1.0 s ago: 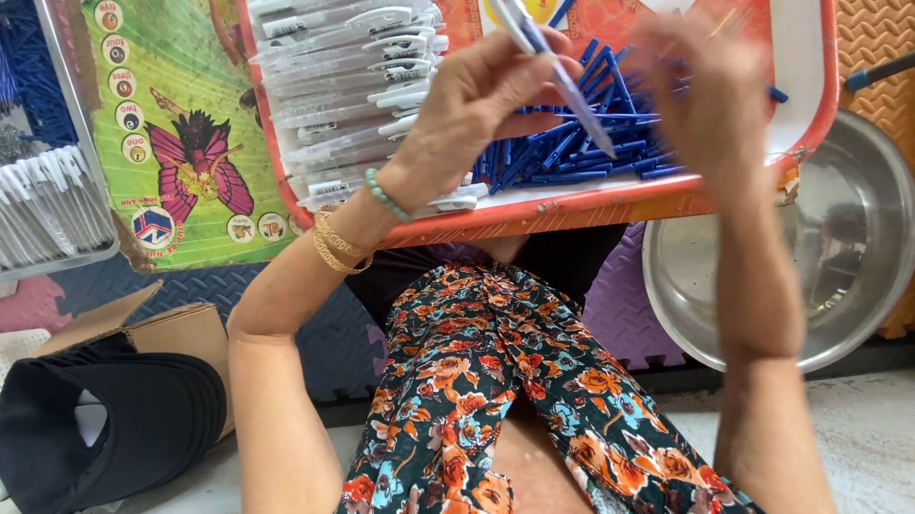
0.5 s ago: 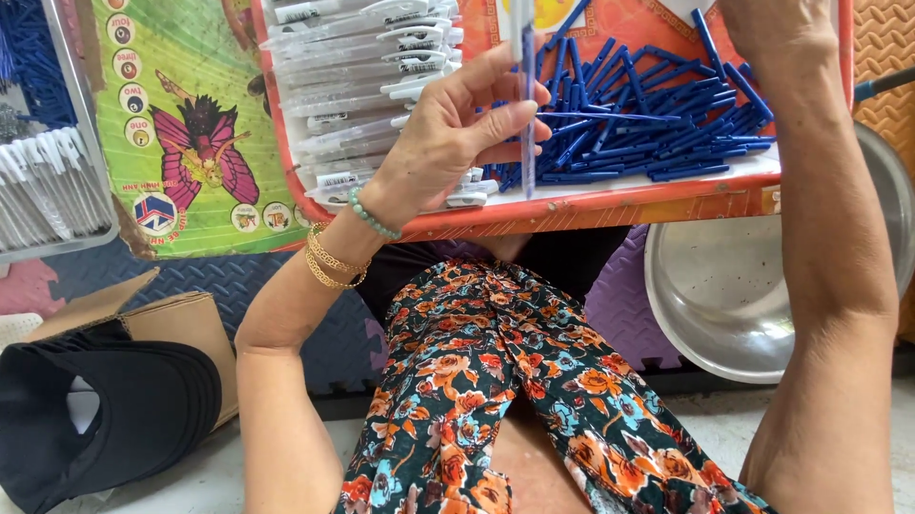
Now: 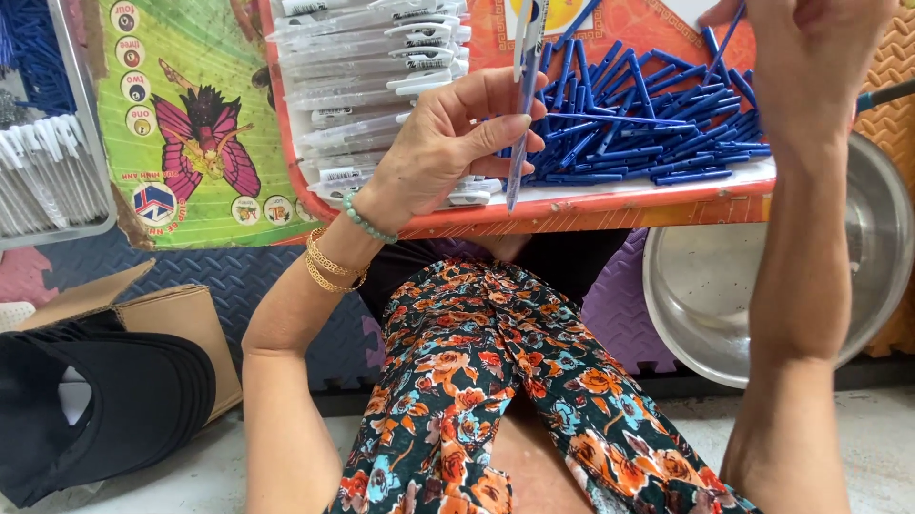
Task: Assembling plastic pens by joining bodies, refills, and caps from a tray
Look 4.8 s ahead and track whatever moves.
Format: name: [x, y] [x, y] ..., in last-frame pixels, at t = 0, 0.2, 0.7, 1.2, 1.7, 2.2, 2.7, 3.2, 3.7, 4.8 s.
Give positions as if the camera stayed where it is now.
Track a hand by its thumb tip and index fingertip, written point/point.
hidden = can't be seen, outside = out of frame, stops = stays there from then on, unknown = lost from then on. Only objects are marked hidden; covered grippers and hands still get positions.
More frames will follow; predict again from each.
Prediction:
clear pen barrel with white clip: [523, 103] [521, 103] [530, 129] [525, 137] [524, 140] [519, 133] [491, 137] [488, 131] [500, 144] [506, 150]
thin blue pen refill: [725, 40] [773, 61] [686, 99] [669, 121] [654, 131] [674, 120] [685, 113] [683, 115] [641, 126] [622, 153]
blue plastic pen plunger: hidden hidden [551, 24] [542, 40] [541, 45] [534, 26] [523, 32] [528, 26] [546, 44] [517, 48]
left hand: [525, 127]/[543, 80] [525, 134]/[538, 74] [531, 149]/[550, 107] [529, 158]/[549, 115] [528, 159]/[550, 119] [525, 150]/[541, 103] [510, 136]/[538, 82] [485, 108]/[535, 97] [496, 132]/[536, 104] [516, 164]/[524, 120]
right hand: outside [718, 86]/[721, 22] [592, 112]/[620, 97] [558, 127]/[571, 120] [548, 126]/[570, 124] [593, 109]/[601, 110] [596, 110]/[593, 116] [596, 112]/[596, 118] [544, 124]/[554, 121] [527, 131]/[545, 135]

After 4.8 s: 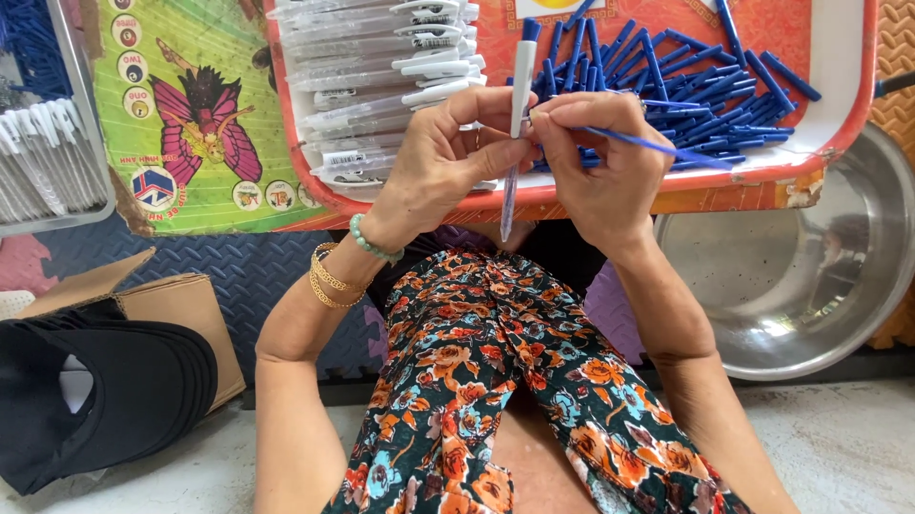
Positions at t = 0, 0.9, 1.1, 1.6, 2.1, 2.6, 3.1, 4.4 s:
clear pen barrel with white clip: [516, 137] [527, 168] [523, 188] [515, 208] [506, 209] [491, 204] [487, 193] [530, 79]
thin blue pen refill: [636, 141] [640, 49] [645, 53] [662, 48] [632, 94] [601, 101] [639, 106] [653, 86]
blue plastic pen plunger: [530, 30] [589, 76] [590, 88] [592, 115] [574, 137] [562, 148] hidden hidden
left hand: [526, 151]/[535, 106] [529, 177]/[562, 126] [528, 198]/[568, 116] [519, 219]/[571, 121] [516, 219]/[564, 133] [498, 215]/[546, 139] [494, 206]/[544, 138] [519, 56]/[496, 97]
right hand: [538, 118]/[557, 122] [604, 68]/[564, 57] [595, 76]/[584, 104] [614, 58]/[607, 97] [577, 103]/[576, 116] [565, 119]/[571, 125] [601, 97]/[597, 121] [603, 87]/[563, 83]

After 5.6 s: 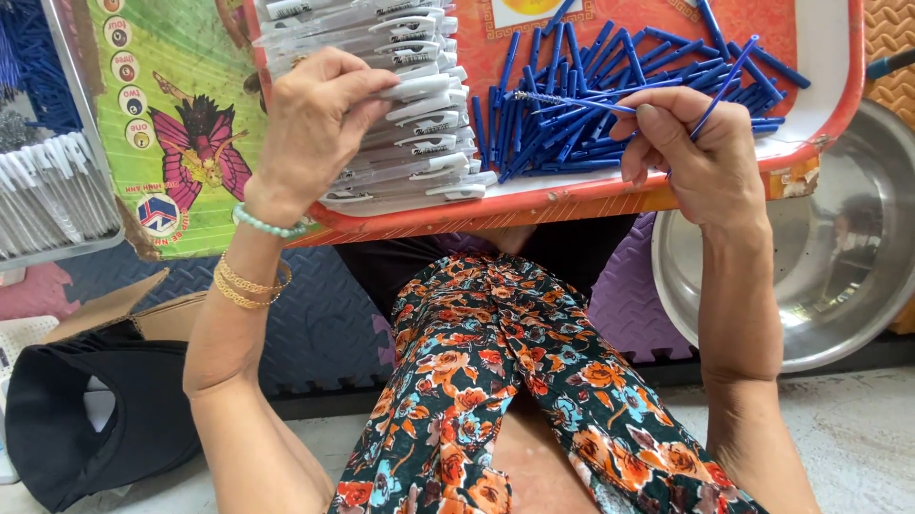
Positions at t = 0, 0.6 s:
thin blue pen refill: [715, 103] [791, 58]
blue pen refill with spring: [615, 107] [658, 56]
left hand: [387, 104]/[394, 75] [535, 42]/[503, 78]
right hand: [641, 114]/[620, 112] [726, 43]/[702, 63]

